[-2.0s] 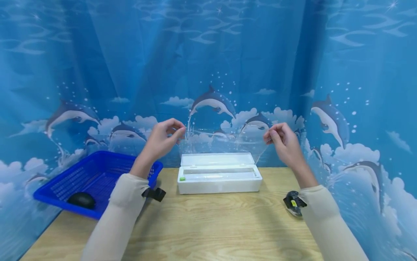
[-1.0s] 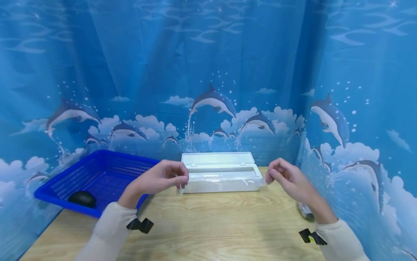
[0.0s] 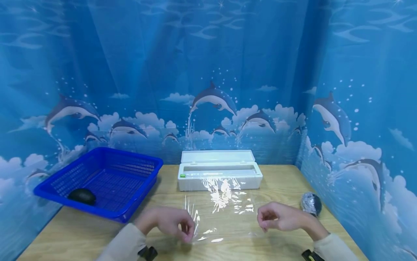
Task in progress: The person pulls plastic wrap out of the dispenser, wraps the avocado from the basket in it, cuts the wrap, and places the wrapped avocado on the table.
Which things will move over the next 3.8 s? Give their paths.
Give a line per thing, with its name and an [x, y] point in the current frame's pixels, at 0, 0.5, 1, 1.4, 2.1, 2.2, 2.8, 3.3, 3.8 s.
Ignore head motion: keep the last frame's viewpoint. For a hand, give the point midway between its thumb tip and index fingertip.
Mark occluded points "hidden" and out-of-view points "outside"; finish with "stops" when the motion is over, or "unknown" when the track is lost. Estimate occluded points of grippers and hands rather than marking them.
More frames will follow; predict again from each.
clear plastic wrap sheet: [223, 208] [225, 212] [226, 213] [226, 215] [225, 219] stops
left hand: [187, 242] [190, 249] [193, 253] [192, 257] [189, 259] [189, 259] [186, 233] [169, 200] [139, 181]
right hand: [262, 227] [268, 237] [270, 237] [272, 239] [268, 245] [268, 245] [261, 208] [261, 175] [260, 169]

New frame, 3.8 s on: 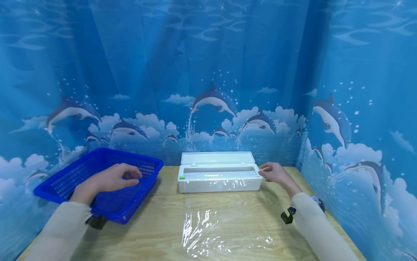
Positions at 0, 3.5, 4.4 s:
dark green avocado: [82, 197] [107, 194] [128, 167]
left hand: [139, 182] [111, 187] [134, 166]

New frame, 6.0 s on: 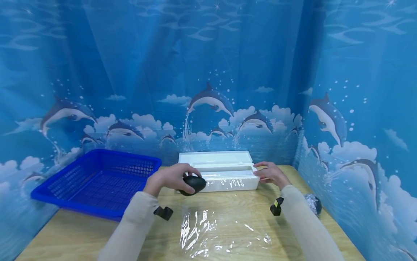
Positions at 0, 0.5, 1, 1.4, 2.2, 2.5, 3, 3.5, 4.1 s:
dark green avocado: [192, 185] [207, 193] [219, 202] [225, 212] stops
left hand: [197, 186] [212, 195] [224, 204] [230, 214] [229, 216] [229, 216] [228, 215] [219, 211] [206, 227]

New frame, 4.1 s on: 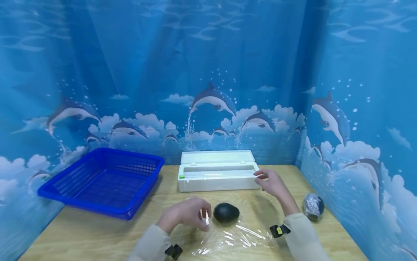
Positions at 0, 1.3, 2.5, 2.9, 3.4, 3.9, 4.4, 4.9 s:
clear plastic wrap sheet: [227, 224] [227, 224] [227, 224] [227, 224] [227, 224] [227, 223] [226, 216] [225, 213]
left hand: [208, 225] [203, 249] [202, 249] [199, 254] [194, 251] [193, 239] [196, 223] [196, 217]
right hand: [255, 178] [249, 182] [246, 184] [244, 186] [243, 187] [242, 188] [238, 215] [239, 228]

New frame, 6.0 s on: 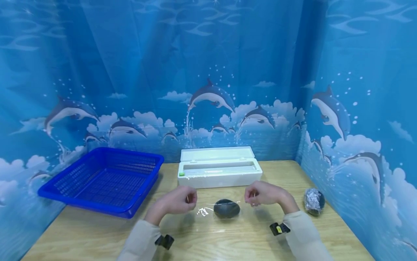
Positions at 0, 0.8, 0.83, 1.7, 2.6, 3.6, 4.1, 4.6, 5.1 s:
left hand: [193, 207] [196, 207] [197, 206] [217, 205] [220, 202] [228, 204] stops
right hand: [247, 203] [244, 203] [244, 203] [245, 202] [242, 204] [242, 204] [240, 203] [226, 203] [227, 202]

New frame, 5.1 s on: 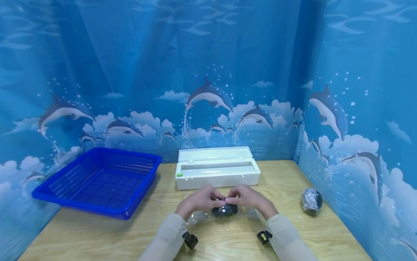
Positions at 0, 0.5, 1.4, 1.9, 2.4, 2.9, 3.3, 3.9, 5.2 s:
dark green avocado: [225, 208] [224, 208] [224, 206] [223, 201] [223, 200] [222, 200] [224, 200] [222, 197] [221, 193]
clear plastic wrap sheet: [224, 207] [224, 206] [223, 204] [222, 198] [222, 197] [222, 197] [222, 197] [222, 194] [221, 191]
left hand: [226, 204] [225, 203] [225, 206] [222, 204] [221, 203] [219, 203] [220, 203] [221, 199] [221, 195]
right hand: [225, 202] [227, 202] [226, 197] [223, 203] [223, 201] [222, 200] [222, 200] [221, 195] [220, 194]

